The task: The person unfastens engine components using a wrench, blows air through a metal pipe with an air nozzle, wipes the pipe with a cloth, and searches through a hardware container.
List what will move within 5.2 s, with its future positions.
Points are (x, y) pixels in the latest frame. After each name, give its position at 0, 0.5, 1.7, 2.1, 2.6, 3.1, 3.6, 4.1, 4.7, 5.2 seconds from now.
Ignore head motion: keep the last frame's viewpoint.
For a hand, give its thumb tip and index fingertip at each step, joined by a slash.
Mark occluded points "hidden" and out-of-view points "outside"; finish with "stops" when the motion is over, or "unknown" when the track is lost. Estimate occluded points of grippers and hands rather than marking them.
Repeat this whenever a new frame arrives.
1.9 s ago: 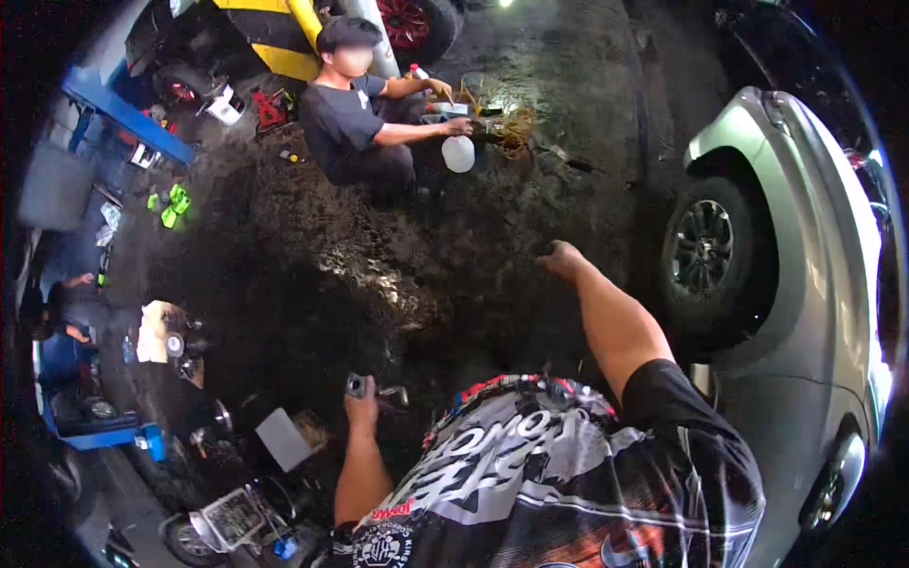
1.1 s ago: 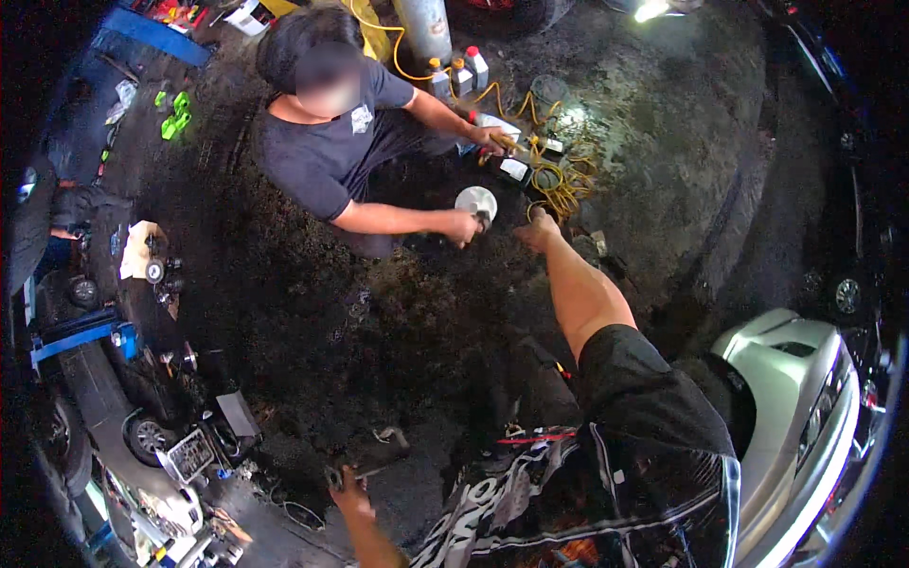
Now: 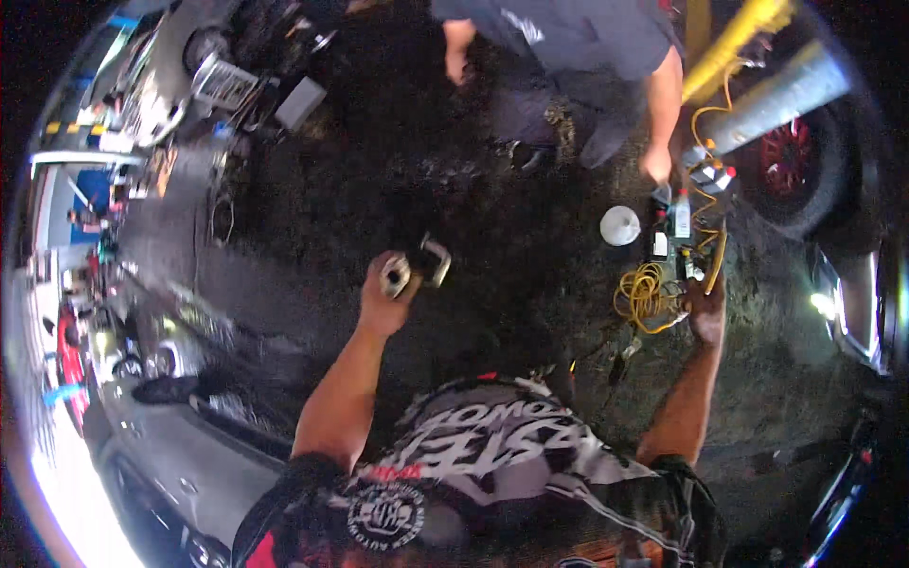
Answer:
bent metal pipe with flanges: (423, 266) (381, 293) (389, 310) (350, 313) (367, 293) (387, 294) (397, 311) (391, 336) (327, 305) (323, 280)
yellow air blow gun with hose: (716, 263) (503, 290) (505, 297) (501, 284) (464, 279) (469, 257) (469, 254) (452, 257) (453, 269) (463, 248)
left hand: (417, 281)/(398, 256) (417, 328)/(411, 296) (431, 349)/(433, 312) (412, 342)/(414, 314) (383, 310)/(369, 279) (399, 311)/(384, 278) (401, 314)/(385, 284) (351, 293)/(349, 271) (329, 287)/(333, 288) (359, 296)/(362, 290)
right hand: (686, 286)/(696, 266) (478, 377)/(455, 336) (471, 373)/(456, 343) (462, 371)/(453, 340) (427, 360)/(422, 331) (425, 349)/(420, 317) (426, 358)/(425, 328) (414, 353)/(412, 316) (415, 364)/(412, 324) (412, 353)/(402, 319)

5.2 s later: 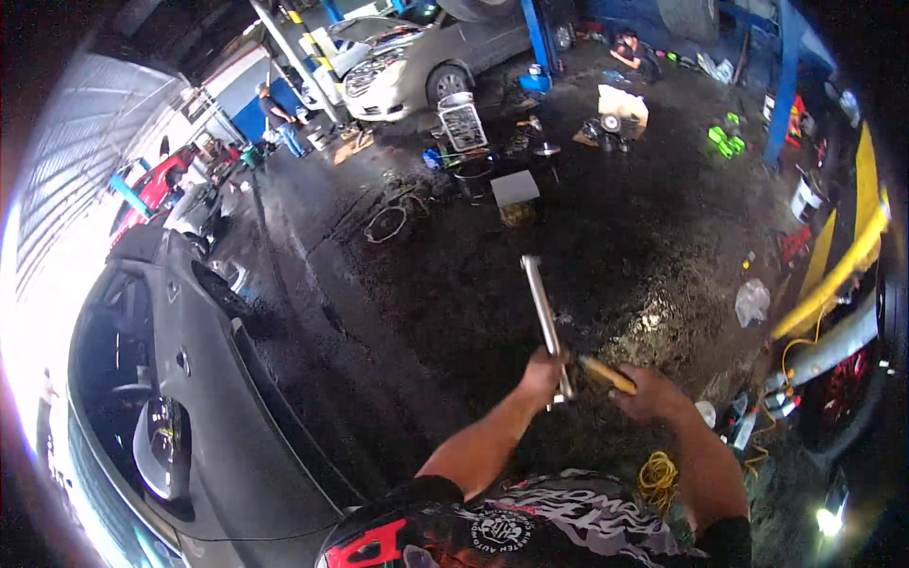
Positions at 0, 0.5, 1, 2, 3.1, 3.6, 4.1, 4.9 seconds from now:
bent metal pipe with flanges: (547, 324) (549, 356) (565, 369) (524, 359) (536, 405) (583, 312) (601, 306) (627, 257)
yellow air blow gun with hose: (609, 375) (605, 386) (604, 398) (606, 397) (604, 419) (606, 392) stops
left hand: (570, 351)/(567, 350) (554, 344)/(536, 326) (560, 342)/(566, 338) (518, 371)/(529, 362) (520, 408)/(521, 409) (546, 339)/(556, 341) (556, 338)/(562, 337) (565, 323)/(581, 301)
right hand: (612, 400)/(613, 377) (613, 412)/(609, 391) (619, 419)/(618, 394) (616, 416)/(612, 392) (607, 438)/(604, 418) (608, 412)/(607, 388) stops

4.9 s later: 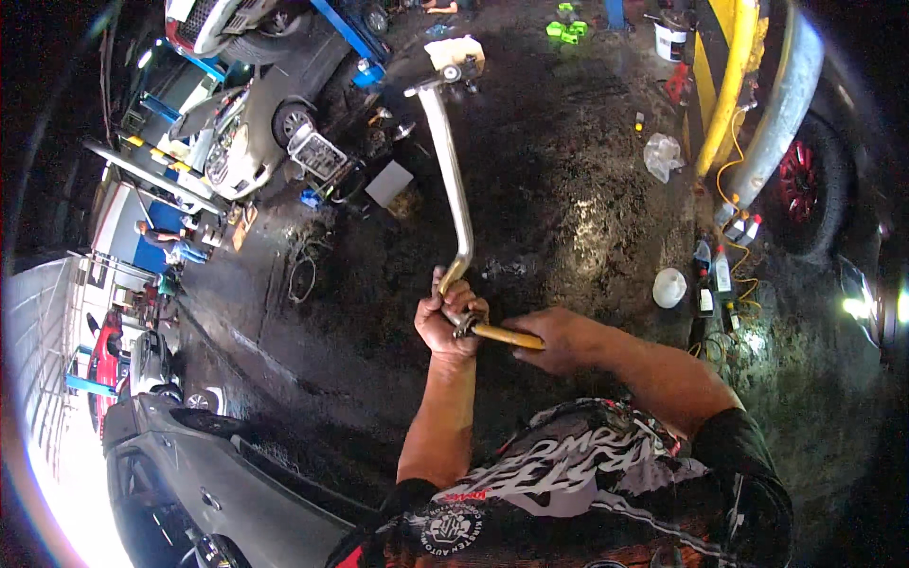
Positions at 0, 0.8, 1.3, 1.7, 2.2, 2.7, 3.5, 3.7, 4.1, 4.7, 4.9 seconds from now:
bent metal pipe with flanges: (456, 206) (452, 203) (430, 185) (414, 183) (406, 184) (409, 185) (396, 220) (421, 230) (432, 227) (438, 239) (428, 236)
yellow air blow gun with hose: (508, 337) (510, 324) (513, 319) (511, 309) (510, 307) (507, 313) (629, 192) (672, 149) (657, 161) (650, 176) (661, 141)
left hand: (434, 298)/(436, 271) (433, 294)/(430, 272) (421, 294)/(412, 267) (417, 287)/(407, 266) (416, 290)/(405, 268) (412, 294)/(401, 271) (366, 321)/(357, 282) (371, 324)/(363, 284) (373, 325)/(365, 282) (380, 325)/(374, 282) (371, 323)/(375, 284)
right hand: (522, 358)/(508, 331) (522, 352)/(511, 321) (519, 348)/(513, 322) (520, 336)/(513, 312) (517, 336)/(520, 314) (514, 338)/(520, 316) (636, 248)/(630, 213) (685, 207)/(657, 143) (682, 214)/(644, 152) (682, 226)/(639, 169) (698, 208)/(659, 146)

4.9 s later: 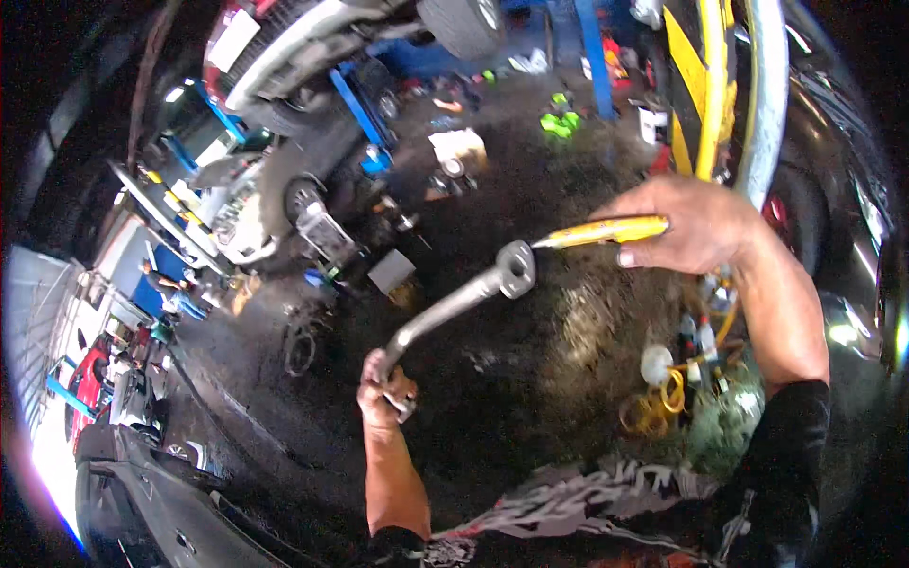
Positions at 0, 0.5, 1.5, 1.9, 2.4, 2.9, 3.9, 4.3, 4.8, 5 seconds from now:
bent metal pipe with flanges: (433, 315) (428, 309) (433, 325) (422, 335) (423, 329) (433, 329) (433, 333) (438, 335) stops
yellow air blow gun with hose: (604, 231) (594, 234) (589, 279) (580, 268) (576, 267) (577, 271) (578, 276) (583, 274) (592, 272) (593, 272)
left hand: (381, 384)/(386, 352) (380, 386)/(379, 353) (384, 392)/(379, 358) (378, 402)/(373, 366) (377, 399)/(374, 363) (378, 398)/(376, 365) (388, 396)/(385, 364) stops
right hand: (631, 275)/(604, 235) (622, 274)/(598, 240) (606, 311)/(586, 283) (603, 302)/(593, 277) (600, 299)/(591, 275) (592, 302)/(576, 283) (595, 305)/(587, 290) (597, 303)/(591, 287) (604, 300)/(599, 285) (608, 301)/(603, 290)

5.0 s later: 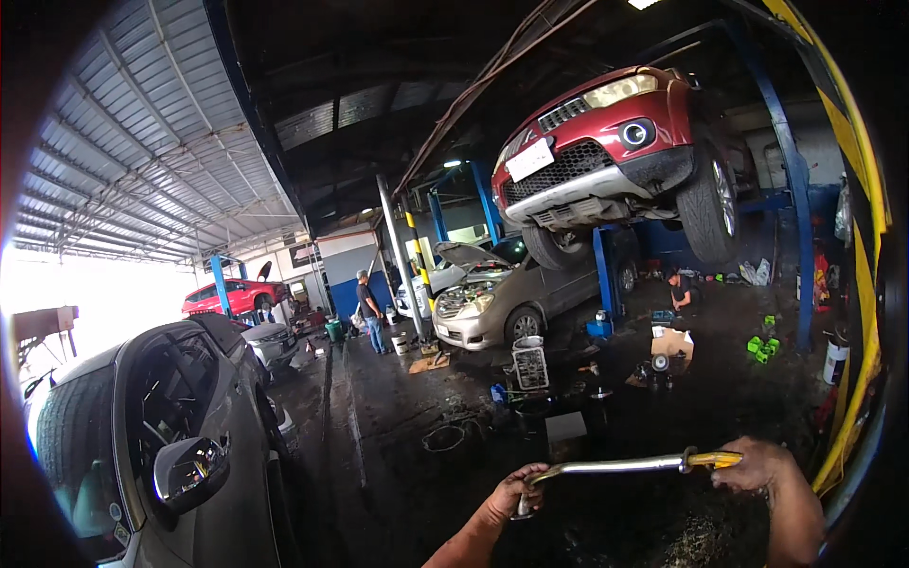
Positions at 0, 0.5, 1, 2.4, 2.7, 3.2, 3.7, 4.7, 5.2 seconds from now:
bent metal pipe with flanges: (596, 466) (599, 465) (615, 457) outside outside (532, 495) (455, 414) (377, 374) (385, 352)
yellow air blow gun with hose: (714, 459) (719, 453) (622, 518) outside hidden hidden hidden hidden hidden
left hand: (532, 489)/(547, 468) (533, 491)/(546, 471) (574, 488)/(573, 474) outside/(609, 559) outside/(571, 555) (512, 513)/(511, 497) (440, 431)/(443, 418) (361, 370)/(360, 372) (371, 362)/(373, 361)
right hand: (713, 481)/(715, 476) (722, 477)/(725, 466) (627, 541)/(629, 524) outside unknown

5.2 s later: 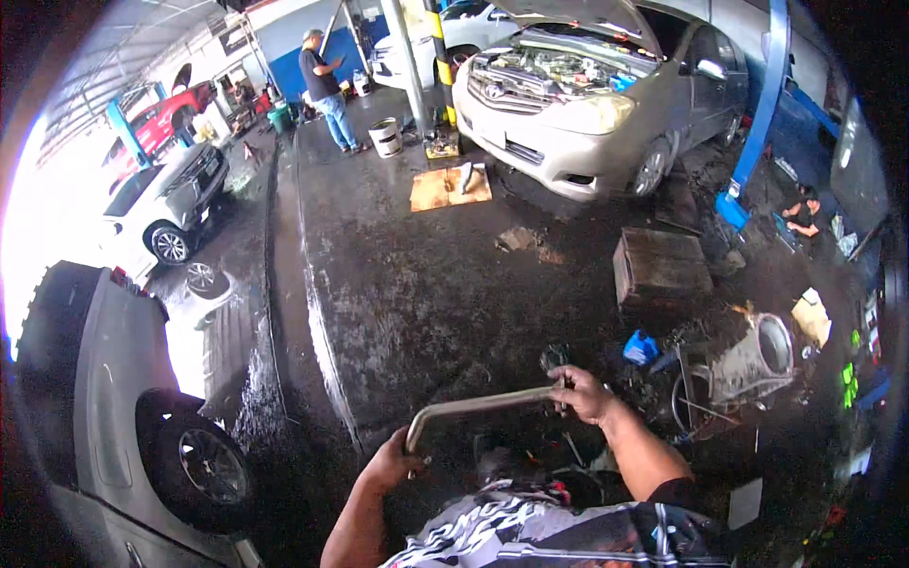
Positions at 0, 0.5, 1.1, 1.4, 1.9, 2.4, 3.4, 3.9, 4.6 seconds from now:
bent metal pipe with flanges: (472, 405) (408, 196) (467, 164) (500, 142) (537, 122) (541, 123) (514, 88) (509, 79) (498, 73)
dark gray cloth: (564, 102) (564, 102) (564, 102) (564, 102) (563, 112) (571, 115) (496, 141) (498, 129) (480, 123)
left hand: (424, 464)/(419, 433) (410, 255)/(412, 250) (436, 188)/(432, 191) (474, 158)/(472, 158) (552, 94)/(553, 94) (555, 84)/(556, 84) (501, 98)/(500, 98) (502, 88)/(499, 85) (488, 91)/(480, 85)
right hand: (554, 395)/(550, 378) (432, 151)/(430, 141) (508, 155)/(507, 158) (529, 135)/(530, 137) (559, 122)/(562, 127) (564, 122)/(568, 123) (532, 77)/(535, 77) (521, 72)/(524, 72) (537, 63)/(536, 67)

